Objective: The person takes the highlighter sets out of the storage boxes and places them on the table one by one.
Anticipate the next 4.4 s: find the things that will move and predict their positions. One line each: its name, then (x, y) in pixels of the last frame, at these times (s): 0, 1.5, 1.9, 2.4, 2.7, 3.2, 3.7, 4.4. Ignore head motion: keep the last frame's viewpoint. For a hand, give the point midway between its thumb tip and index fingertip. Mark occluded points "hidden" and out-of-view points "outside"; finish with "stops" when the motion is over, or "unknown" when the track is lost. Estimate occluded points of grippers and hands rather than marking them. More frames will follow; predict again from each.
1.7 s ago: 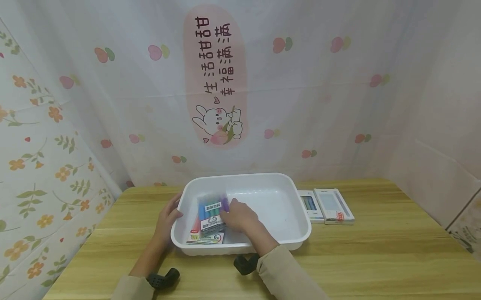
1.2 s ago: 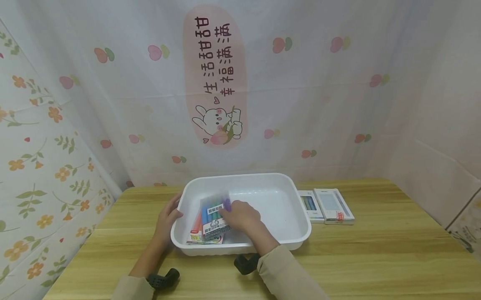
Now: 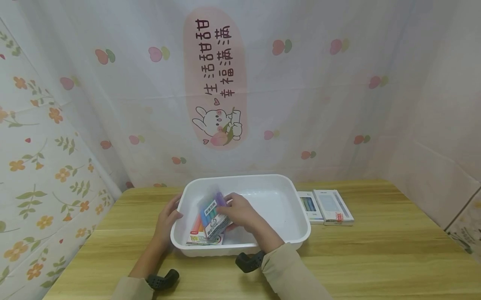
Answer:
blue, green and purple highlighter set: (214, 214) (261, 190) (282, 186) (305, 175) (322, 168) (335, 166) (342, 167) (343, 174)
right hand: (221, 208) (274, 177) (295, 175) (320, 168) (339, 160) (353, 158) (359, 160) (359, 165)

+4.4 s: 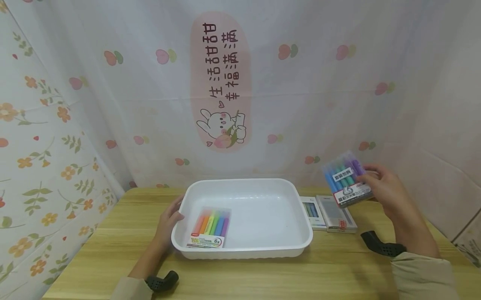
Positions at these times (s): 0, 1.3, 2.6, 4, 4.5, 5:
blue, green and purple highlighter set: (346, 179) (348, 194) (360, 200) hidden hidden (361, 207)
right hand: (363, 171) (362, 183) (376, 190) unknown

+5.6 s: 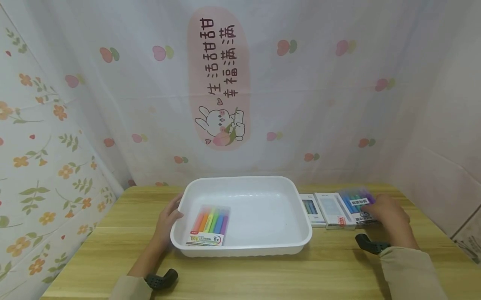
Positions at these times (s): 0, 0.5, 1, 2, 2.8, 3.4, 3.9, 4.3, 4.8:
right hand: (374, 209) (373, 213) (370, 207) (312, 182) (252, 179) (233, 190) (227, 202) (225, 214) (223, 221)

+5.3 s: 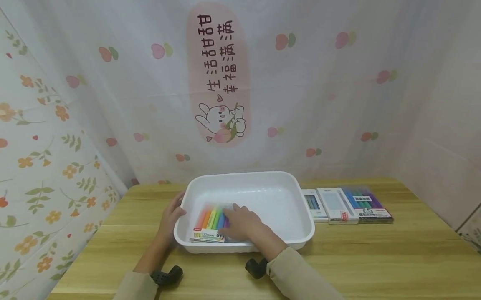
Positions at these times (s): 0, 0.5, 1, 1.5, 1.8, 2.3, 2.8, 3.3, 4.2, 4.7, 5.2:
rainbow highlighter six-pack: (210, 223) (220, 221) (233, 219) (236, 218) (236, 220) (239, 222) (232, 222) (230, 219) (219, 220) stops
right hand: (223, 222) (230, 223) (247, 221) (247, 212) (249, 216) (250, 220) (245, 213) (239, 202) (227, 212) stops

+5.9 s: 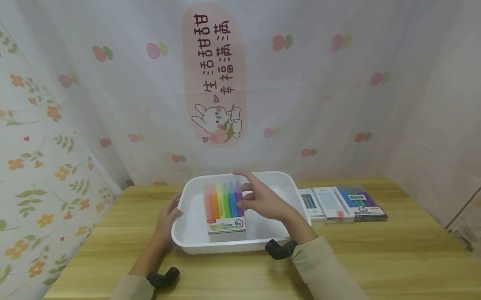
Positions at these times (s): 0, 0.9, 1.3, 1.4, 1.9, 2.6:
rainbow highlighter six-pack: (225, 208) (273, 183) (302, 180) (306, 180) (323, 177) hidden
right hand: (236, 189) (291, 162) (320, 158) (322, 158) (337, 155) unknown

